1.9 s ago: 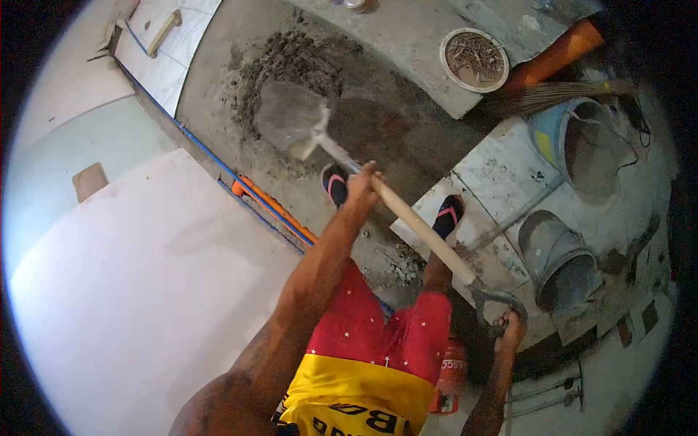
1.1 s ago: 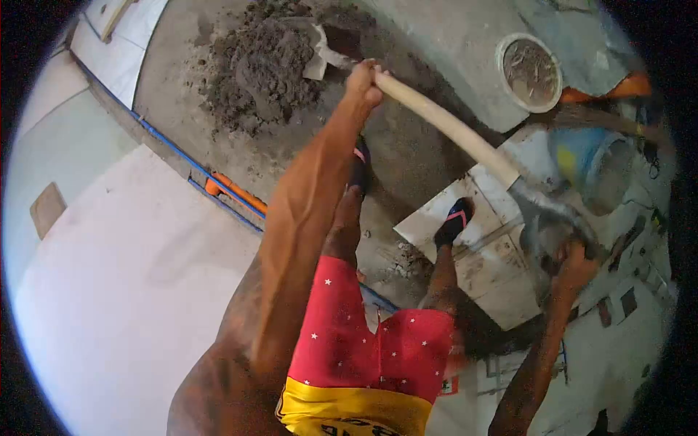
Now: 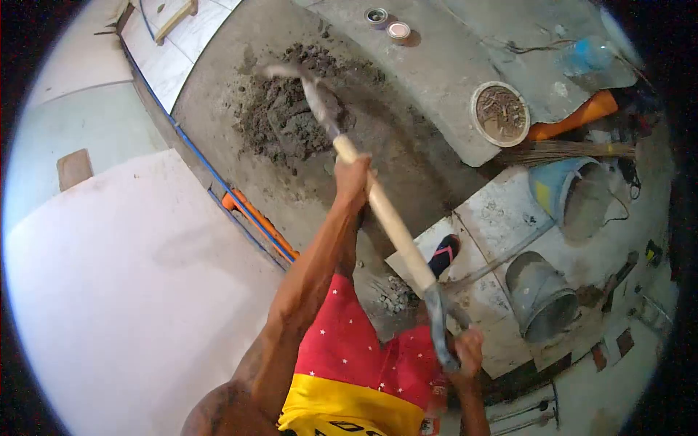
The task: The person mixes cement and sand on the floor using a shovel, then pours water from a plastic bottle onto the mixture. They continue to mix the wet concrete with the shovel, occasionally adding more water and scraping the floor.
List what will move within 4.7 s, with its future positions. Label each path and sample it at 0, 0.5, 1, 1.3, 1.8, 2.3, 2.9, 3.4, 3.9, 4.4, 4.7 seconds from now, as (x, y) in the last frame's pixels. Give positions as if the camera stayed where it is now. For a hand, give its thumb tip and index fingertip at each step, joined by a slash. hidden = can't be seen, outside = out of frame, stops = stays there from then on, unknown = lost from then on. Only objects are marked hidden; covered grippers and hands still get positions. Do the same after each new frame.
shovel with wooden shaft and grey D-handle: (371, 191) (366, 116) (365, 131) (366, 160) (356, 124) (363, 116) (333, 142) (357, 159) (395, 156) (369, 193) (354, 204)
left hand: (368, 156)/(361, 157) (366, 93)/(354, 91) (366, 117)/(353, 115) (366, 141)/(360, 142) (358, 111)/(356, 113) (367, 100)/(366, 102) (333, 121)/(331, 124) (362, 141)/(362, 144) (401, 138)/(396, 140) (374, 173)/(372, 175) (347, 179)/(349, 182)
right hand: (449, 347)/(456, 342) (401, 221)/(406, 213) (413, 228)/(413, 227) (434, 262)/(435, 254) (410, 243)/(413, 232) (392, 222)/(396, 209) (387, 239)/(391, 225) (425, 266)/(428, 253) (419, 259)/(419, 254) (412, 304)/(413, 292) (429, 328)/(431, 314)

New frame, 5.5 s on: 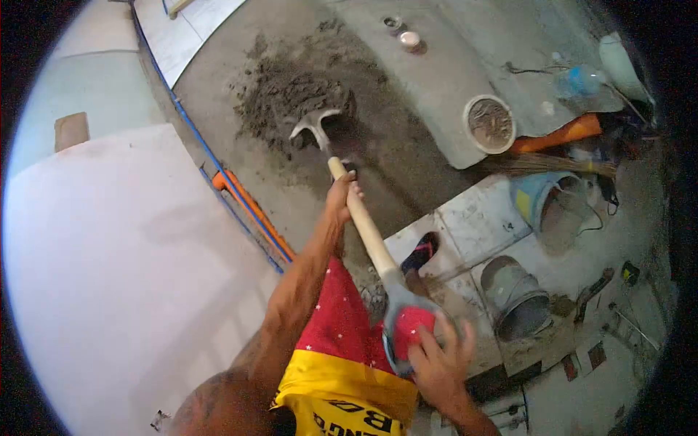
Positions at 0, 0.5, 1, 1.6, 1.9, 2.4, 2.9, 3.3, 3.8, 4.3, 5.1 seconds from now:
shovel with wooden shaft and grey D-handle: (356, 205) (418, 214) (401, 189) (348, 203) (380, 210) (446, 230) (339, 129) (247, 215) (224, 321) (229, 335) (110, 242)
left hand: (350, 173)/(352, 176) (404, 174)/(404, 178) (392, 170)/(392, 171) (329, 159)/(331, 163) (369, 167)/(371, 175) (437, 201)/(438, 200) (314, 93)/(314, 97) (271, 186)/(280, 188) (328, 380)/(326, 379) (347, 387)/(346, 384) (224, 324)/(230, 323)
right hand: (417, 359)/(420, 355) (506, 384)/(501, 384) (509, 299)/(506, 299) (444, 310)/(441, 316) (474, 329)/(468, 329) (505, 353)/(512, 354) (497, 311)/(512, 295) (289, 368)/(285, 362) (266, 362)/(261, 358) (281, 384)/(275, 372) (147, 355)/(158, 323)

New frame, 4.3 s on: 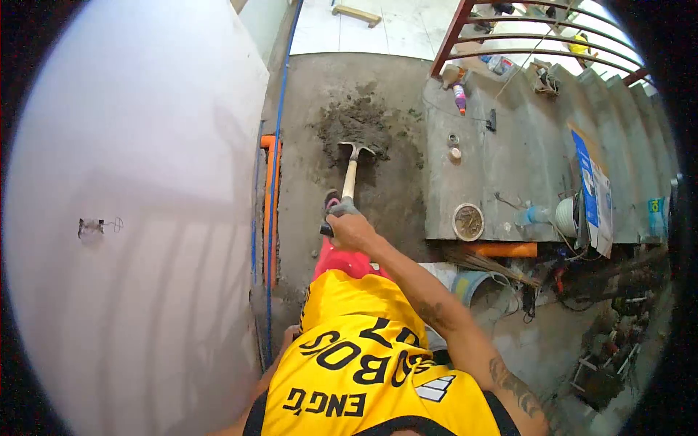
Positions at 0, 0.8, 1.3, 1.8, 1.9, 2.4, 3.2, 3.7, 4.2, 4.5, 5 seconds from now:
shovel with wooden shaft and grey D-handle: (350, 179) (330, 87) (330, 55) (325, 16) (325, 9) (323, 2) (335, 4) (365, 7) (380, 3) outside (371, 34)
left hand: (290, 336)/(288, 335) (229, 218)/(233, 221) (223, 131)/(225, 134) (253, 50)/(254, 53) (254, 38)/(256, 41) (252, 40)/(254, 42) outside outside outside outside outside
right hand: (334, 237)/(337, 226) (320, 134)/(330, 135) (329, 79)/(329, 85) (314, 20)/(315, 32) (314, 10)/(315, 22) (304, 3)/(306, 8) outside/(332, 1) (383, 2)/(387, 5) outside/(398, 3) outside (385, 29)/(381, 31)

